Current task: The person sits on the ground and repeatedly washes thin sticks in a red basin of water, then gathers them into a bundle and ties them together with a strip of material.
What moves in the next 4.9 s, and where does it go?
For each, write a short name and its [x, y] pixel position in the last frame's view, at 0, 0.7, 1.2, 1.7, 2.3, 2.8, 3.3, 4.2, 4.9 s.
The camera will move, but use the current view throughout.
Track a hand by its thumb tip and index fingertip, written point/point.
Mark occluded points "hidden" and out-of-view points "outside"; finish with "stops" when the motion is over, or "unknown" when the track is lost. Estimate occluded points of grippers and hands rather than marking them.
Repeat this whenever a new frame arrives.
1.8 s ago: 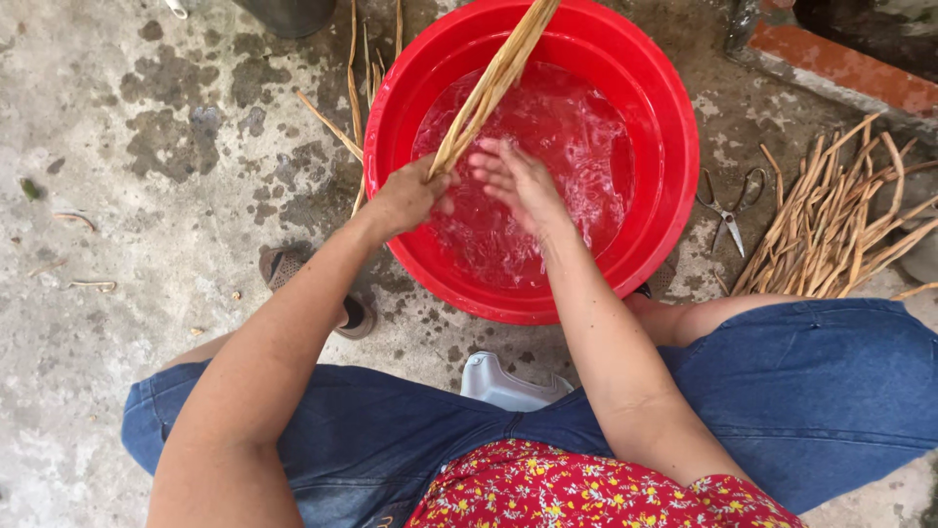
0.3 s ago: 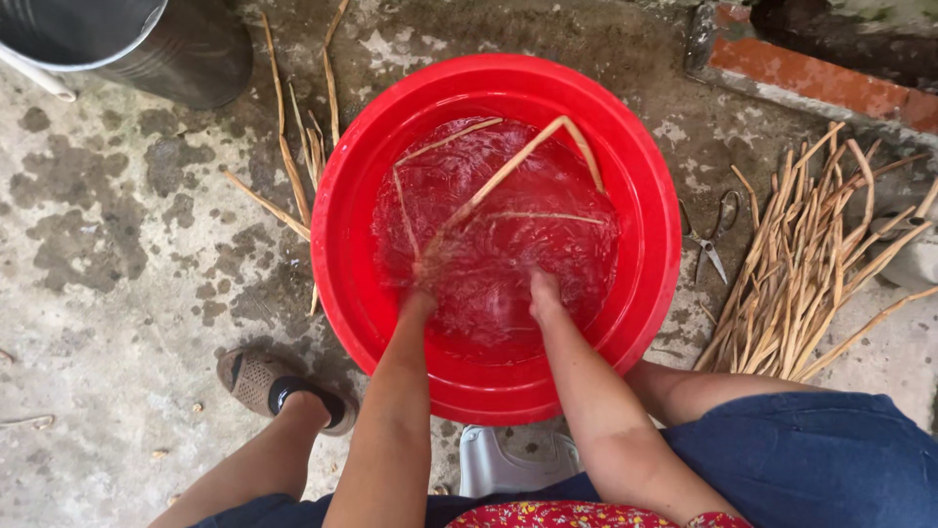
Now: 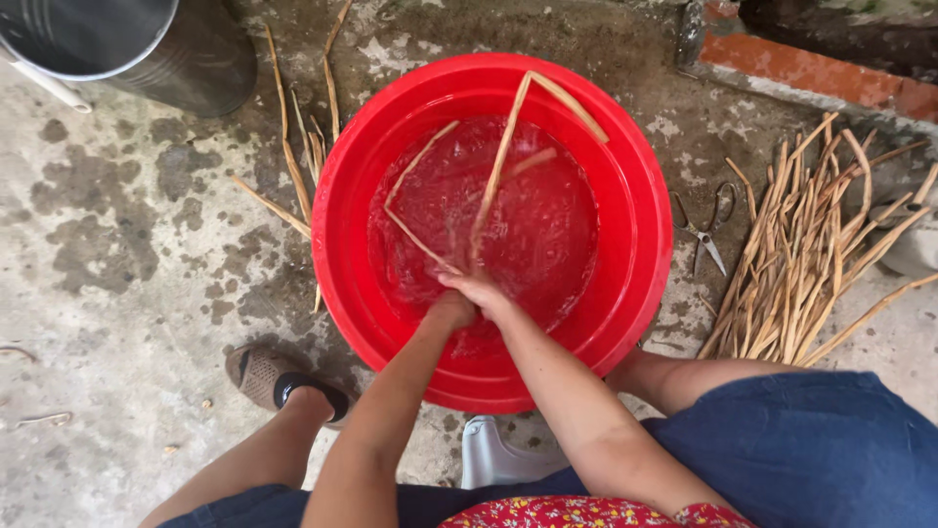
bunch of thin tan stalks: [487, 198] [410, 270] [366, 229] [405, 256] [425, 290] [390, 264] [423, 312] [481, 342] [403, 231]
left hand: [465, 303]/[462, 299] [295, 378]/[314, 372] [330, 322]/[334, 305] [420, 378]/[405, 375] [305, 383]/[306, 368] [382, 364]/[371, 363] [299, 393]/[307, 382] [406, 425]/[398, 417] [377, 310]/[371, 310]
right hand: [455, 269]/[459, 255] [598, 249]/[572, 260] [542, 255]/[608, 241] [405, 287]/[399, 285] [605, 259]/[575, 269] [369, 290]/[362, 287] [574, 252]/[556, 264] [554, 258]/[541, 245] [388, 260]/[384, 263]

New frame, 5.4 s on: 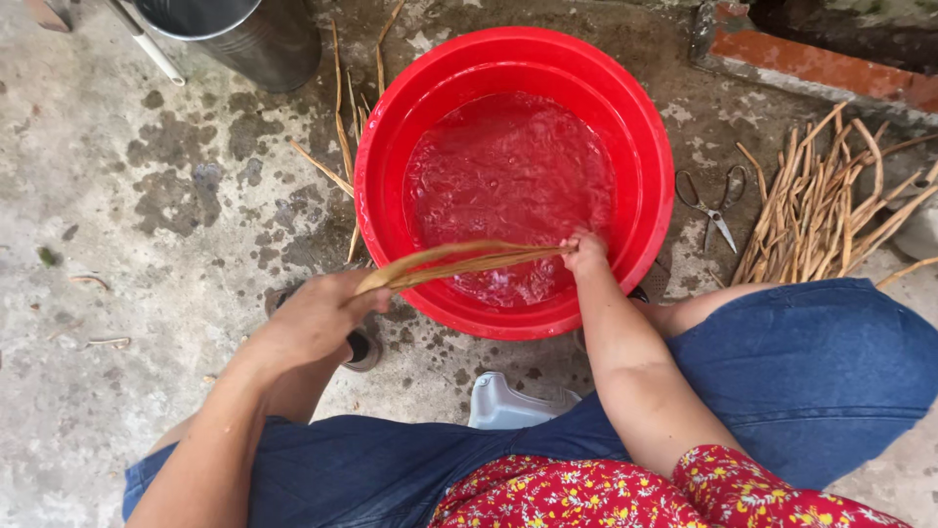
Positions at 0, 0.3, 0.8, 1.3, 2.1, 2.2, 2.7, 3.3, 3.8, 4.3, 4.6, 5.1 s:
bunch of thin tan stalks: [462, 260] [396, 183] [513, 203] [489, 186] [479, 173] [479, 171] [497, 183] [486, 175] [507, 188] [529, 187] [542, 203] [557, 214]
left hand: [383, 295]/[393, 289] [360, 246]/[362, 253] [459, 257]/[447, 265] [464, 254]/[465, 249] [475, 260]/[484, 267] [482, 244]/[495, 250] [527, 256]/[535, 255] [494, 276]/[484, 278] [526, 277]/[519, 280] [534, 291]/[525, 295] [529, 299]/[522, 300] [530, 316]/[516, 318]
right hand: [597, 216]/[585, 225] [526, 182]/[511, 209] [531, 188]/[518, 194] [516, 253]/[507, 255] [500, 252]/[491, 255] [521, 246]/[516, 246] [545, 247]/[529, 255] [548, 253]/[548, 258] [515, 246]/[509, 250] [531, 233]/[518, 236] [534, 240]/[526, 243] [539, 258]/[534, 261]

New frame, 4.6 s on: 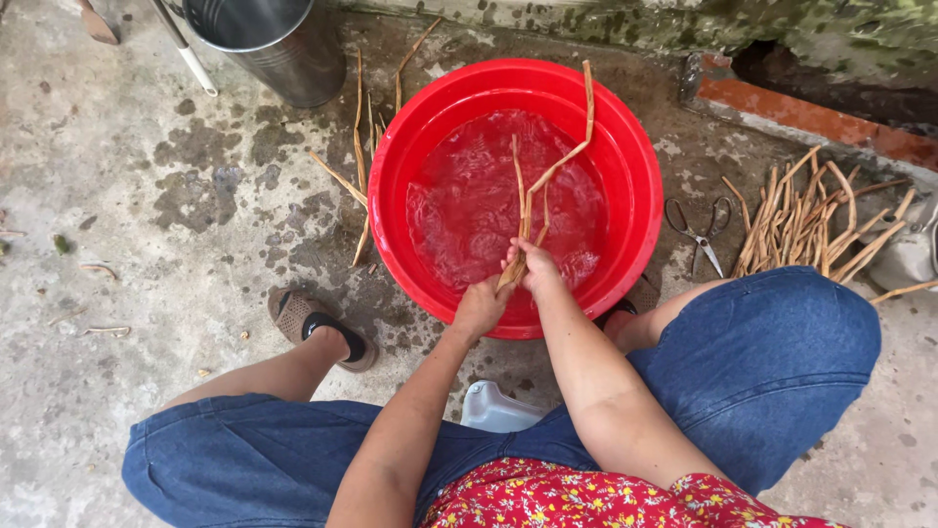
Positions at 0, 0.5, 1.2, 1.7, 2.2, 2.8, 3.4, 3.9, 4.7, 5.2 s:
bunch of thin tan stalks: [528, 198] [541, 209] stops
left hand: [512, 283]/[506, 286] [513, 299]/[500, 302] stops
right hand: [519, 235]/[511, 238] [523, 252]/[518, 255] stops

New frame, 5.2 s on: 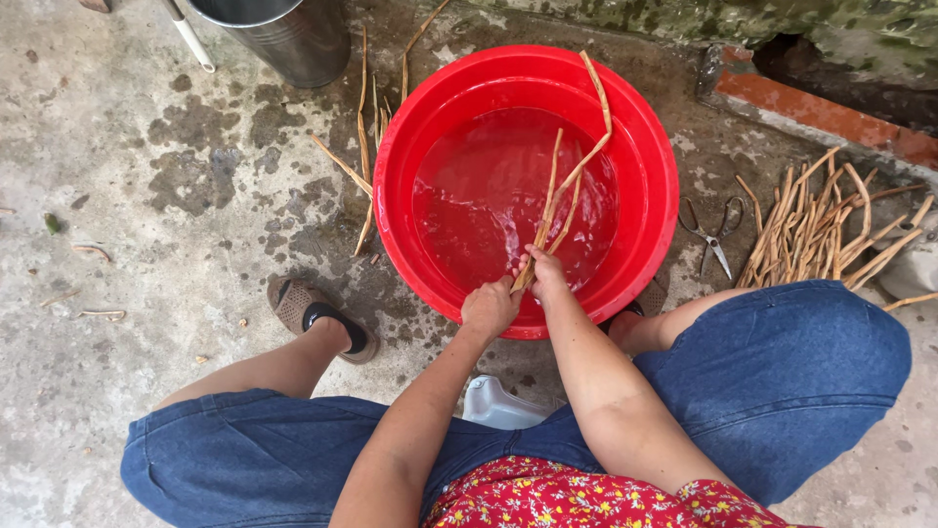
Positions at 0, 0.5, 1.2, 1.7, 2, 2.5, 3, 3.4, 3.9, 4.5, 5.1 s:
bunch of thin tan stalks: [557, 194] [533, 162] [483, 146] [508, 154] [520, 211] [487, 183] [499, 189] [518, 175] [516, 158] hidden hidden
left hand: [520, 289]/[507, 290] [491, 250]/[480, 252] [466, 237]/[461, 241] [517, 243]/[509, 245] [488, 201]/[486, 198] [448, 224]/[455, 227] [459, 247]/[454, 251] [518, 267]/[514, 266] [515, 232]/[507, 222] [517, 225]/[520, 219] [475, 228]/[478, 225]
right hand: [532, 243]/[524, 245] [521, 216]/[512, 222] [492, 211]/[491, 210] [513, 210]/[509, 212] [563, 197]/[552, 197] [559, 243]/[556, 241] [537, 225]/[535, 227] [507, 220]/[505, 224] [497, 195]/[492, 198] [817, 209]/[813, 204] [755, 356]/[776, 359]

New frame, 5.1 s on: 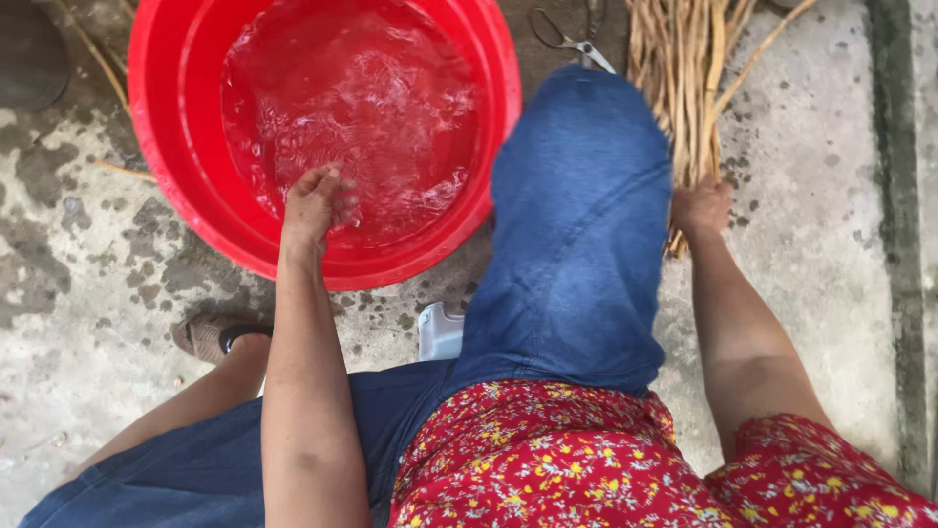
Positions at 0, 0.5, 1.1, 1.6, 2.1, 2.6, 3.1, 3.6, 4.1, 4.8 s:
bunch of thin tan stalks: [110, 85] [110, 85] [110, 85] [148, 132] [169, 87] [206, 122] [16, 67] [346, 98] [344, 105] [332, 93]
left hand: [332, 168]/[337, 163] [99, 170]/[104, 165] [274, 178]/[228, 163] [243, 194]/[220, 191] [254, 126]/[205, 122] [253, 167]/[236, 165] [57, 46]/[38, 28] [335, 131]/[306, 135] [353, 188]/[346, 164] [255, 117]/[273, 116]
right hand: [685, 184]/[707, 178] [599, 81]/[614, 34] [457, 154]/[443, 115] [464, 174]/[450, 138] [463, 176]/[446, 141] [465, 167]/[450, 133] [464, 152]/[440, 113] [491, 125]/[473, 94] [406, 173]/[406, 152] [412, 141]/[410, 152]

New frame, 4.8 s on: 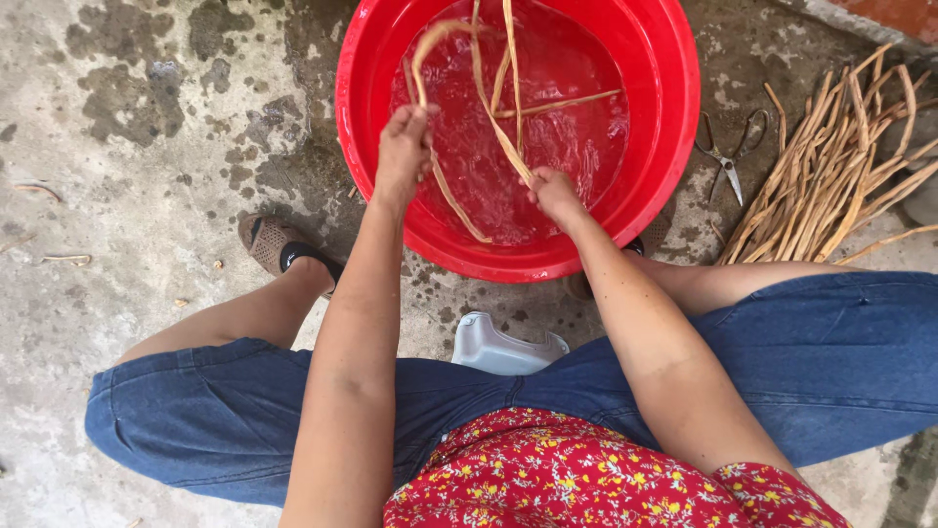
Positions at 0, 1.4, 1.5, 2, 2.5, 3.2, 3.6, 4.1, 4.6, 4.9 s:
bunch of thin tan stalks: [484, 110] [487, 107] [483, 108] [499, 106] [519, 111] [493, 122] [486, 128] [525, 124] [618, 144] [479, 74]
left hand: [426, 112]/[439, 116] [491, 175]/[481, 179] [488, 184]/[484, 185] [481, 209]/[476, 207] [504, 188]/[507, 186] [497, 171]/[506, 170] [480, 193]/[476, 193] [532, 216]/[529, 215] [540, 166]/[539, 164] [473, 163]/[474, 156]
right hand: [532, 178]/[524, 186] [498, 196]/[497, 197] [483, 205]/[480, 205] [527, 191]/[529, 172] [538, 164]/[537, 174] [553, 144]/[540, 148] [589, 152]/[601, 144] [515, 175]/[514, 177] [704, 110]/[673, 107] [607, 138]/[587, 149]

